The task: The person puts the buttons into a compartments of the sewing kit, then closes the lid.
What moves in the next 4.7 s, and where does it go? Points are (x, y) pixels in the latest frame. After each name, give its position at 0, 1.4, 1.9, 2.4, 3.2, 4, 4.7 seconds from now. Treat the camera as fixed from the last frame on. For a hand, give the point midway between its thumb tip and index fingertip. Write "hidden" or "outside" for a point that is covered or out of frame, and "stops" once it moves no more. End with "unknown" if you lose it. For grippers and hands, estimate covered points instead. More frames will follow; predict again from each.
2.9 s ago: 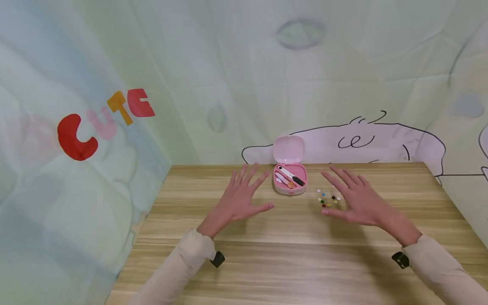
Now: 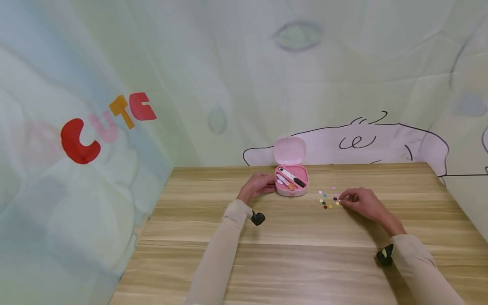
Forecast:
pale lilac button: (340, 200) (319, 186) (307, 178) hidden hidden hidden hidden
right hand: (330, 200) (309, 185) (297, 177) (297, 173) (316, 181) (323, 188) (323, 189)

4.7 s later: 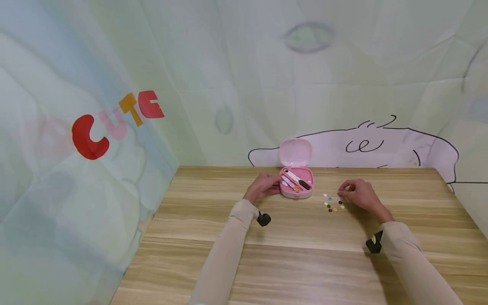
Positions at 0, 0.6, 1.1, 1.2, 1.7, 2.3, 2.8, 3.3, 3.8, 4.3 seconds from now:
pink button: (339, 191) (331, 189) (320, 181) (318, 180) (309, 178) hidden hidden hidden hidden hidden
right hand: (329, 192) (321, 187) (309, 181) (307, 180) (299, 177) (301, 172) (314, 179) (327, 192) (330, 198) (332, 200)

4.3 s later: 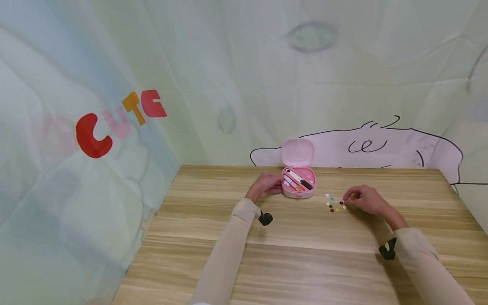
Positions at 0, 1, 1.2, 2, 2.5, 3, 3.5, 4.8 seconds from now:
light purple button: (342, 200) (345, 201) (344, 201) (324, 189) (315, 178) hidden hidden hidden
right hand: (334, 200) (334, 203) (333, 202) (313, 189) (304, 178) (301, 173) (306, 174) (316, 194)

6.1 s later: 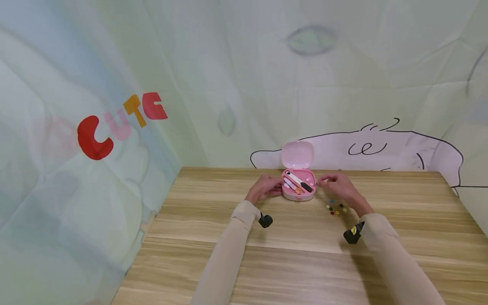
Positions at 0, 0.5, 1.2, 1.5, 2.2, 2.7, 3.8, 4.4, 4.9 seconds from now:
light blue button: (332, 202) (332, 202) (332, 202) (332, 202) (332, 202) (332, 201) (326, 195) (317, 184) (315, 180)
right hand: (307, 182) (302, 178) (305, 177) (311, 181) (319, 198) (322, 200) (316, 194) (307, 182) (303, 179)

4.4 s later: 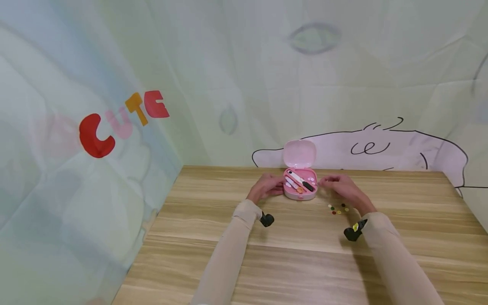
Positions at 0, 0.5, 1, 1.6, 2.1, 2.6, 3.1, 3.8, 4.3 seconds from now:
right hand: (309, 182) (305, 178) (306, 177) (319, 188) (331, 200) (336, 208) (335, 210) (334, 211) (333, 207)

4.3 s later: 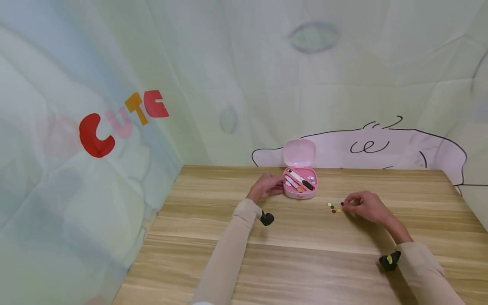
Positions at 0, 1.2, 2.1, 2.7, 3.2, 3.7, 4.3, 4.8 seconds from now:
yellow button: (343, 208) (319, 181) (311, 172) (308, 175) stops
right hand: (333, 206) (308, 180) (301, 170) (308, 172) (318, 181) (328, 194) (331, 200) (331, 202)

